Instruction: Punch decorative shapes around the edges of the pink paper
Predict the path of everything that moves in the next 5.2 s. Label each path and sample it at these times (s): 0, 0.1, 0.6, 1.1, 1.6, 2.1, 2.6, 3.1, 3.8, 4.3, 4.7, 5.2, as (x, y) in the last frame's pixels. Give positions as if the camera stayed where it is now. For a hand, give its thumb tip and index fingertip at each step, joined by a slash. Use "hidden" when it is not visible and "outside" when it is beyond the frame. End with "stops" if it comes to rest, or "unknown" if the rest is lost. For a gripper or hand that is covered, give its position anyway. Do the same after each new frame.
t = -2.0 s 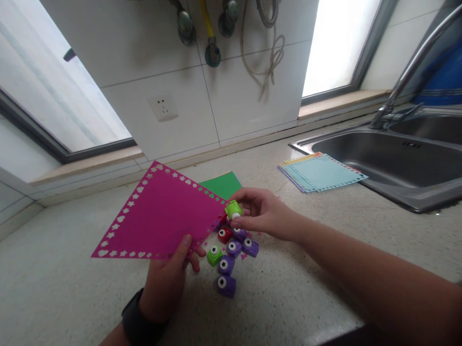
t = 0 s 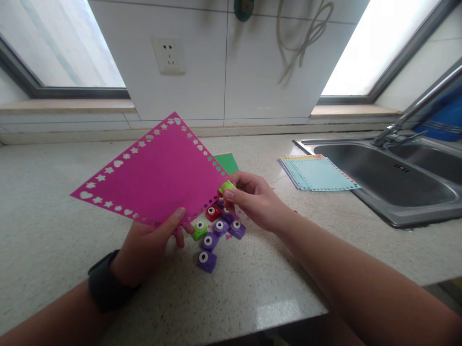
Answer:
pink paper sheet with punched border: (160, 175) (161, 175) (160, 175) (159, 176) (157, 174) (173, 180) (192, 193) (212, 165) (289, 86) (297, 42) (288, 23) (292, 7)
lime green craft punch: (227, 189) (228, 189) (230, 193) (227, 192) (247, 172) (246, 198) (250, 201) stops
left hand: (183, 208)/(182, 239) (185, 209)/(183, 239) (184, 210)/(185, 240) (183, 209)/(186, 235) (181, 203)/(182, 221) (169, 200)/(171, 212) (178, 210)/(185, 221) (154, 200)/(180, 202) (133, 320)/(152, 280) (130, 317)/(154, 279) stops
right hand: (223, 195)/(227, 194) (223, 195)/(227, 194) (220, 200)/(229, 196) (222, 199)/(224, 194) (247, 164)/(244, 176) (239, 202)/(249, 206) (245, 178)/(240, 181) (250, 176)/(248, 183) (330, 136)/(305, 143) (355, 108)/(316, 123) (379, 61)/(333, 90) (390, 27)/(346, 61)

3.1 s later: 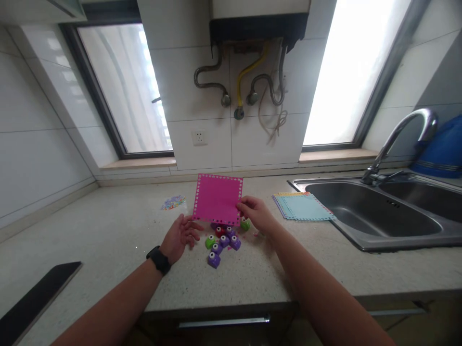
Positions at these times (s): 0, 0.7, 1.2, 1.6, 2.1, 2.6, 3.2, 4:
pink paper sheet with punched border: (218, 199) (246, 168) (241, 160) (236, 159) (237, 154) (247, 175) (286, 178) hidden
left hand: (189, 217)/(201, 221) (171, 289)/(182, 268) (171, 285)/(183, 268) (171, 285)/(183, 267) (170, 284)/(183, 266) (168, 285)/(182, 267) (170, 286)/(182, 267) (170, 288)/(181, 267)
right hand: (237, 205)/(238, 209) (264, 186)/(260, 188) (261, 179)/(258, 181) (261, 168)/(258, 171) (262, 160)/(260, 163) (269, 171)/(259, 168) (303, 168)/(300, 170) unknown

